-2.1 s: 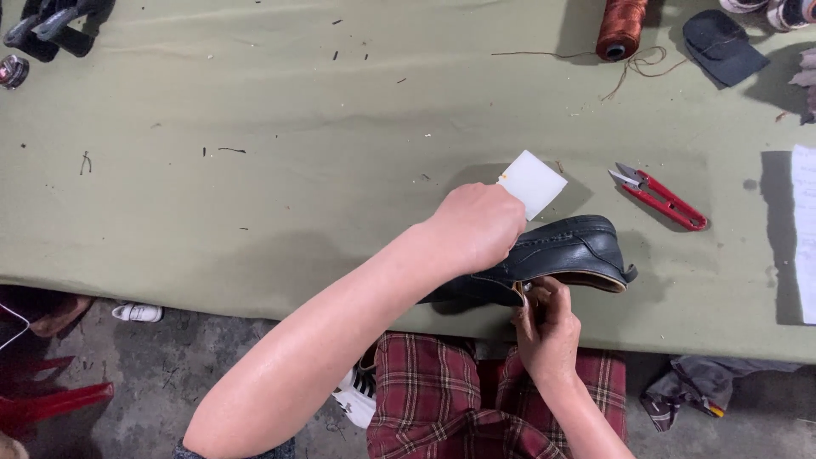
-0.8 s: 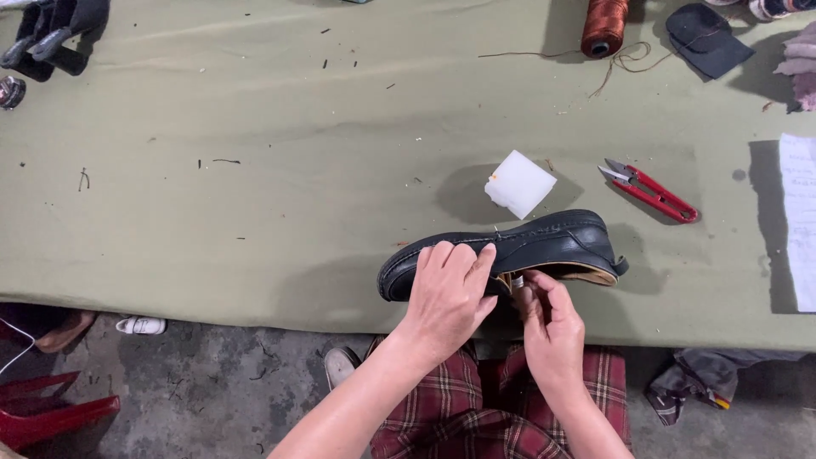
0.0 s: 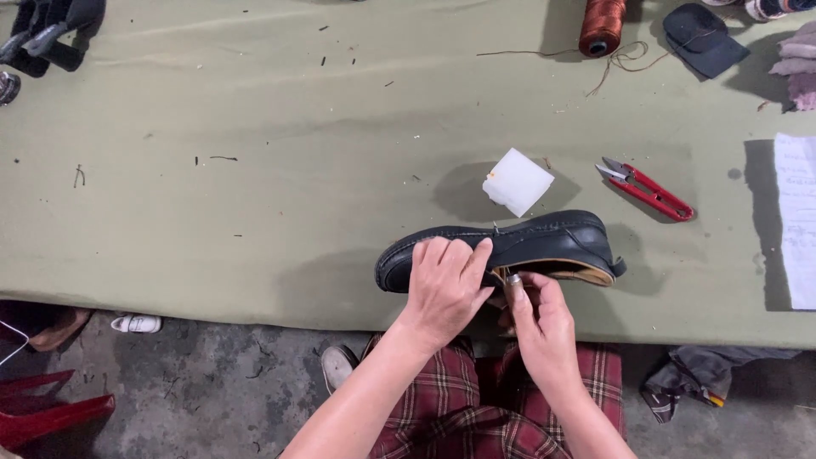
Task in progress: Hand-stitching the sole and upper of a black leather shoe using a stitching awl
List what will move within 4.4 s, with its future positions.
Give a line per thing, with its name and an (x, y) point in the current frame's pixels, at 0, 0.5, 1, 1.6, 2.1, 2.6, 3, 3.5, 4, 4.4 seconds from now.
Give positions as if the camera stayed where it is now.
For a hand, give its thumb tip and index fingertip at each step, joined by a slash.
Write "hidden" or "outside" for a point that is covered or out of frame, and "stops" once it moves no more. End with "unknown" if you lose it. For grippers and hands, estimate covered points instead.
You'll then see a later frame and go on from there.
wooden-handled stitching awl: (514, 283) (514, 269) (512, 270) (513, 271) (515, 271) (517, 268) (516, 271) (513, 266) (514, 268) (518, 272)
left hand: (488, 269)/(484, 244) (474, 244)/(474, 223) (468, 234)/(471, 221) (471, 234)/(472, 222) (481, 241)/(477, 210) (481, 242)/(484, 213) (500, 237)/(472, 224) (476, 243)/(470, 221) (470, 241)/(481, 220) (475, 237)/(487, 216)
right hand: (518, 290)/(518, 280) (506, 281)/(521, 262) (506, 279)/(522, 265) (505, 278)/(518, 263) (508, 279)/(520, 262) (512, 276)/(518, 259) (511, 277)/(518, 260) (507, 274)/(515, 258) (507, 276)/(517, 259) (521, 272)/(516, 263)

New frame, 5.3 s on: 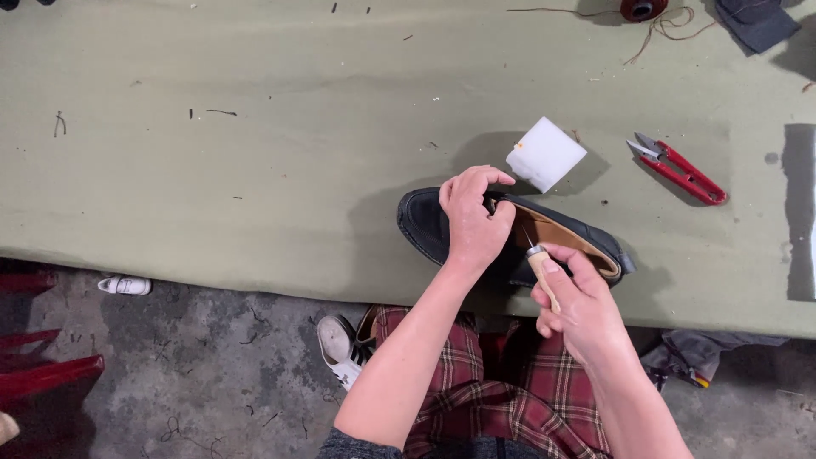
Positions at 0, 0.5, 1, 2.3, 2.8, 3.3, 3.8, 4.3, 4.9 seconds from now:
wooden-handled stitching awl: (541, 263) (530, 269) (520, 278) (527, 284) (530, 298) (546, 289) (547, 293) (551, 300) (550, 287)
left hand: (506, 205)/(511, 188) (499, 203)/(503, 189) (499, 203)/(501, 186) (495, 207)/(499, 184) (495, 206)/(501, 183) (502, 212)/(502, 197) (491, 221)/(486, 203) (491, 226)/(481, 217) (476, 235)/(468, 227)
right hand: (549, 262)/(543, 244) (546, 272)/(533, 238) (527, 279)/(510, 255) (535, 286)/(517, 265) (524, 321)/(512, 292) (547, 305)/(530, 280) (547, 312)/(545, 271) (552, 322)/(557, 281) (550, 307)/(562, 269)

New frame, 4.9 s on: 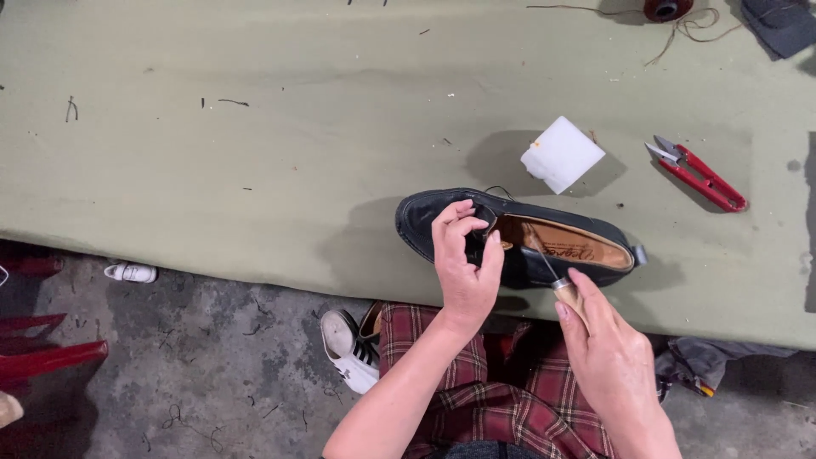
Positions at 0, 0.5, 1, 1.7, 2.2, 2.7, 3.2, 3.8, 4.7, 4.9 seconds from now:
wooden-handled stitching awl: (564, 289) (562, 276) (570, 276) (570, 289) (564, 309) (567, 320) (569, 294) (564, 286) (566, 291) (561, 285)
left hand: (490, 235)/(483, 225) (494, 235)/(484, 227) (494, 236)/(484, 227) (484, 243)/(478, 223) (489, 279)/(493, 268) (487, 279)/(503, 265) (495, 246)/(493, 223) stops
right hand: (563, 310)/(576, 271) (566, 294)/(578, 268) (576, 296)/(588, 267) (572, 310)/(585, 278) (566, 329)/(573, 297) (569, 338)/(576, 308) (571, 314)/(584, 285) (566, 302)/(578, 275) (566, 307)/(579, 280) (561, 300)/(575, 276)

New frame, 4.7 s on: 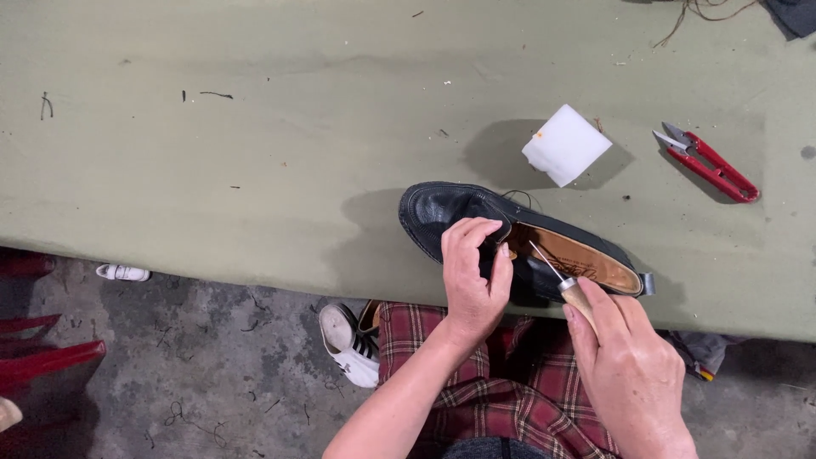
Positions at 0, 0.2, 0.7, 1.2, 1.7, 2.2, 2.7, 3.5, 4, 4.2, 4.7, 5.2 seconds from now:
wooden-handled stitching awl: (571, 291) (566, 285) (562, 282) (570, 287) (589, 318) (592, 282) (581, 275) (555, 279) (543, 288) (548, 289) (558, 294) (554, 293)
left hand: (501, 245)/(497, 225) (500, 246)/(497, 225) (500, 244)/(495, 226) (500, 246)/(495, 226) (509, 246)/(503, 217) (513, 254)/(507, 203) (503, 262)/(496, 211) stops
right hand: (572, 308)/(585, 280) (566, 300)/(581, 275) (565, 300)/(575, 272) (574, 306)/(583, 276) (581, 340)/(603, 312) (587, 303)/(602, 269) (587, 295)/(585, 262) (559, 297)/(563, 265) (541, 301)/(561, 279) (547, 302)/(566, 280) (553, 307)/(574, 284) (549, 308)/(571, 283)

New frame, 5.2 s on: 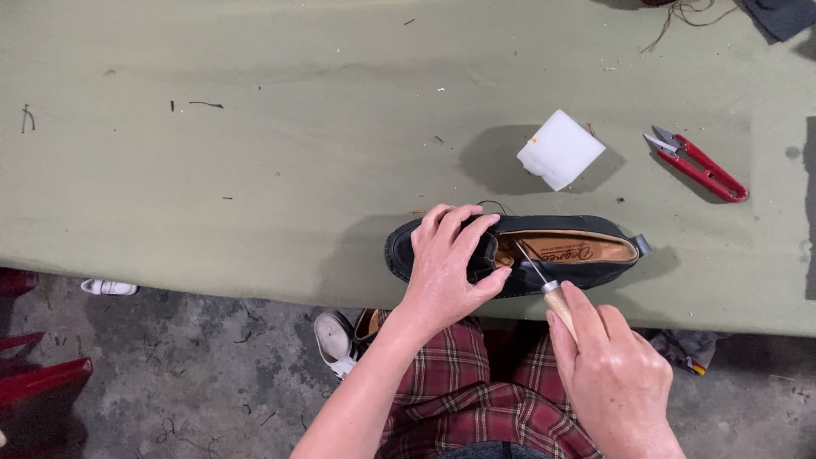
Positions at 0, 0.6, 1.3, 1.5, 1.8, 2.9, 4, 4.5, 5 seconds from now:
wooden-handled stitching awl: (555, 296) (558, 304) (556, 287) (554, 281) (558, 287) (561, 283) (572, 292) (577, 286) (564, 278)
right hand: (550, 312)/(571, 286) (557, 321)/(575, 295) (554, 302)/(570, 277) (555, 297)/(569, 272) (562, 306)/(574, 278) (563, 302)/(569, 269) (574, 311)/(577, 277) (577, 306)/(582, 273) (564, 295)/(572, 261)

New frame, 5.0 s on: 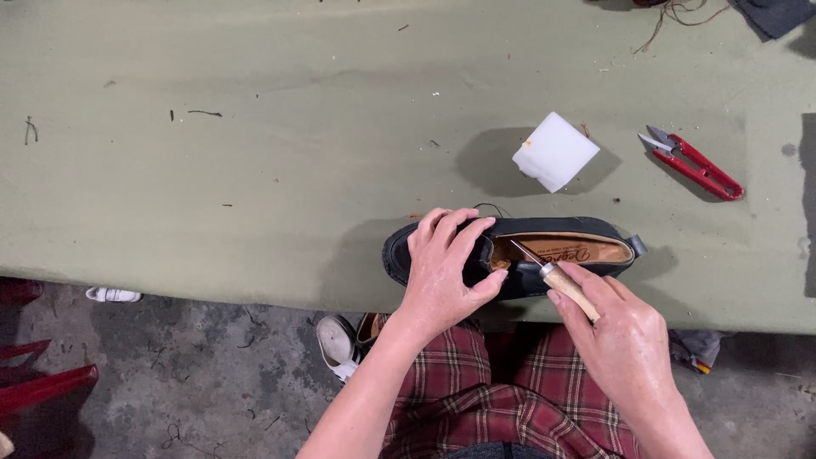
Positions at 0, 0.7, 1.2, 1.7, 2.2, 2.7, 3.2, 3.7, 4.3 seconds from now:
wooden-handled stitching awl: (558, 279) (566, 292) (578, 296) (546, 298) (547, 297) (546, 293) (547, 292) (548, 294) (554, 300)
right hand: (559, 296)/(566, 262) (565, 308)/(568, 278) (578, 315)/(585, 283) (549, 315)/(559, 285) (552, 316)/(557, 287) (550, 312)/(556, 279) (546, 311)/(560, 279) (548, 312)/(559, 282) (557, 323)/(565, 288)

